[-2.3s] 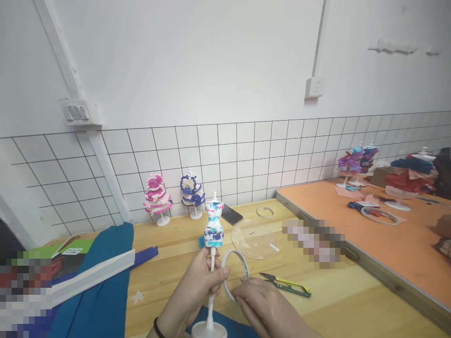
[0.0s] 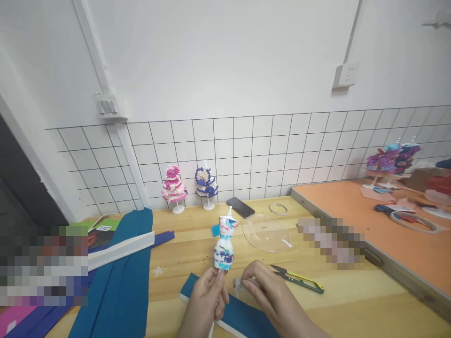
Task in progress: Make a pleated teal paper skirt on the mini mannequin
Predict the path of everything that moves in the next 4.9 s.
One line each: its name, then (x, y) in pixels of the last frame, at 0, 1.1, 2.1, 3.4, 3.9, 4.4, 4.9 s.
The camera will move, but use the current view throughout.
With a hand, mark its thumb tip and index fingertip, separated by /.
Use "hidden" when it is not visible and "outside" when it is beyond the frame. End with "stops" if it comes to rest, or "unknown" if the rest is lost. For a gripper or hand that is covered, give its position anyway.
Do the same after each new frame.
mini mannequin with teal and white patterned torso: (224, 253) (235, 263) (238, 264) (232, 261) (219, 254) (226, 257) (232, 261)
white double-sided tape roll: hidden (250, 295) (253, 296) (253, 300) (247, 303) (252, 309) (254, 305)
left hand: (226, 267)/(227, 281) (237, 278)/(238, 292) (240, 282)/(238, 294) (230, 272)/(228, 298) (219, 266)/(217, 284) unknown
right hand: (247, 280)/(245, 289) (242, 277)/(251, 288) (242, 278)/(250, 288) (244, 280)/(241, 279) (242, 288)/(242, 303) (239, 287)/(248, 301) (241, 280)/(251, 295)

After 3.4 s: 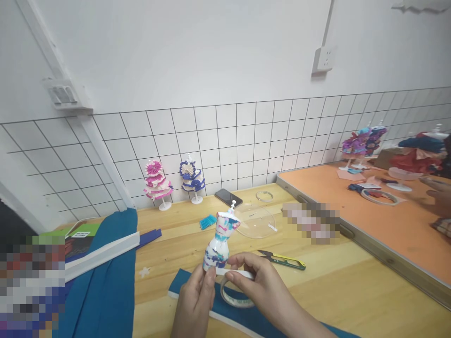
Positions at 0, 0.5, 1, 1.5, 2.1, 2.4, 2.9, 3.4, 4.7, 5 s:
mini mannequin with teal and white patterned torso: (216, 253) (204, 248) (210, 251) (217, 254) (218, 255) (219, 255) (218, 256) (220, 256) (223, 265) (226, 270)
white double-sided tape roll: (238, 289) (232, 293) (237, 298) (240, 294) (240, 293) (240, 294) (242, 299) (244, 302) (261, 326) (263, 328)
left hand: (214, 265)/(214, 291) (204, 261)/(202, 279) unknown
right hand: (229, 271)/(227, 270) (227, 280)/(227, 294) (224, 279)/(233, 292) (226, 271)/(236, 285) (227, 272)/(236, 284) (227, 270)/(235, 283) (228, 269)/(235, 283) (229, 271)/(235, 284) (229, 283)/(226, 293) (228, 289)/(219, 270)

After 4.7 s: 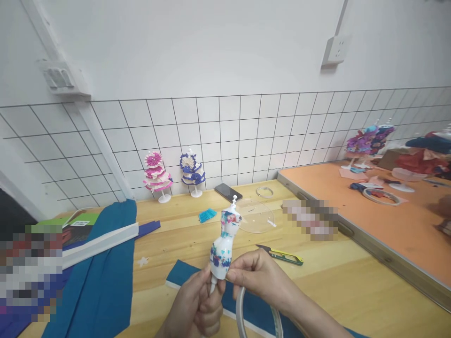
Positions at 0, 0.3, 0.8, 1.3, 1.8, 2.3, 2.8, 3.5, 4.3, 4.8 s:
mini mannequin with teal and white patterned torso: (221, 257) (225, 263) (229, 268) (229, 258) (229, 249) (226, 252) (224, 249) (221, 246) (221, 248) (220, 252)
white double-sided tape roll: (259, 318) (260, 321) (260, 319) (257, 313) (252, 308) (242, 302) (241, 308) (241, 295) stops
left hand: (212, 262)/(223, 289) (217, 267)/(225, 299) (220, 268)/(221, 279) (209, 262)/(209, 276) (218, 278)/(214, 276) (226, 268)/(219, 258) (219, 263)/(210, 249) (216, 261)/(211, 251) (217, 262)/(212, 253) (219, 264)/(214, 257)
right hand: (227, 276)/(224, 286) (226, 281)/(217, 262) (228, 288)/(223, 281) (228, 274)/(226, 270) (226, 260)/(225, 263) (225, 260)/(222, 264) (222, 263)/(217, 260) (223, 259)/(224, 241) (221, 261)/(223, 252) (220, 265)/(222, 254)

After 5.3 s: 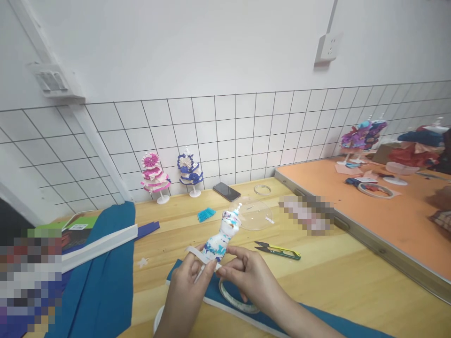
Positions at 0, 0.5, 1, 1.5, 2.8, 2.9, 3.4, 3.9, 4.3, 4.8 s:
mini mannequin with teal and white patterned torso: (216, 249) (214, 247) (206, 243) (208, 246) (216, 259) (215, 260) (220, 276) (221, 266) (223, 253) (227, 247)
white double-sided tape roll: (240, 293) (239, 289) (235, 277) (237, 283) (247, 309) (248, 311) (253, 320) (249, 315) (245, 307) (247, 301)
left hand: (216, 258)/(211, 243) (214, 256)/(202, 240) (203, 250)/(200, 267) (205, 250)/(203, 270) (212, 263)/(222, 279) (212, 263)/(223, 278) (215, 273)/(226, 297) (206, 253)/(215, 259) (192, 268)/(202, 272) (223, 289)/(221, 286)
right hand: (216, 268)/(214, 252) (218, 266)/(227, 238) (220, 264)/(220, 274) (222, 262)/(224, 276) (221, 273)/(217, 278) (220, 274)/(216, 273) (223, 298)/(214, 275) (218, 285)/(216, 265) (218, 264)/(219, 259) (223, 254)/(224, 252)

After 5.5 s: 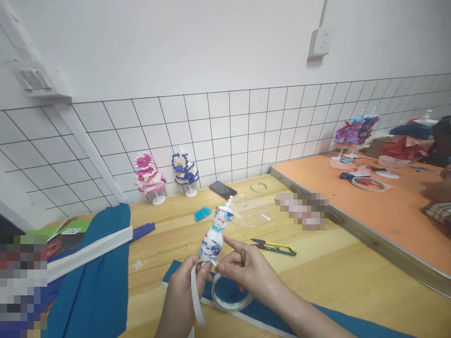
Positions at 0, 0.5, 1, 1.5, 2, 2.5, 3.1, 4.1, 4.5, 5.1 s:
white double-sided tape roll: (232, 289) (233, 279) (230, 285) (233, 285) (234, 289) (235, 288) (232, 288) (231, 295) (235, 294) (230, 291)
left hand: (214, 262)/(209, 277) (209, 259)/(205, 276) (206, 256)/(204, 270) (209, 260)/(204, 275) (211, 260)/(208, 276) (214, 262)/(210, 275) (213, 257)/(211, 270) (197, 259)/(197, 270) (216, 285)/(226, 293) (203, 257)/(203, 248)
right hand: (215, 265)/(218, 239) (218, 260)/(225, 231) (215, 268)/(221, 240) (214, 261)/(219, 246) (214, 257)/(217, 248) (213, 257)/(213, 251) (210, 264)/(212, 255) (211, 261)/(217, 267) (213, 257)/(217, 261) (209, 268)/(205, 257)

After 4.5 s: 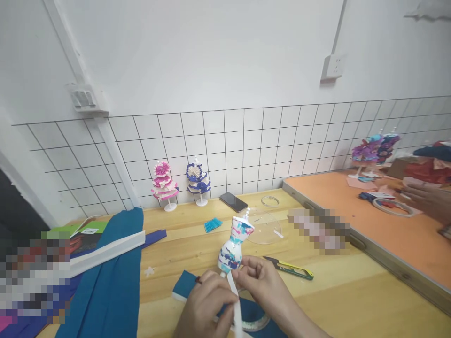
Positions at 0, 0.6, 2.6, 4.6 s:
mini mannequin with teal and white patterned torso: (230, 257) (225, 262) (197, 265) (195, 259)
white double-sided tape roll: (251, 313) (247, 308) (200, 312) (194, 321)
yellow and black thread snips: (291, 269) (291, 269) (291, 269) (211, 337)
left hand: (232, 301)/(242, 311) (220, 270)/(218, 260) (186, 277)/(189, 259) (196, 284)/(190, 252)
right hand: (229, 270)/(232, 275) (226, 281)/(219, 269) (243, 280)/(236, 284) outside/(205, 337)

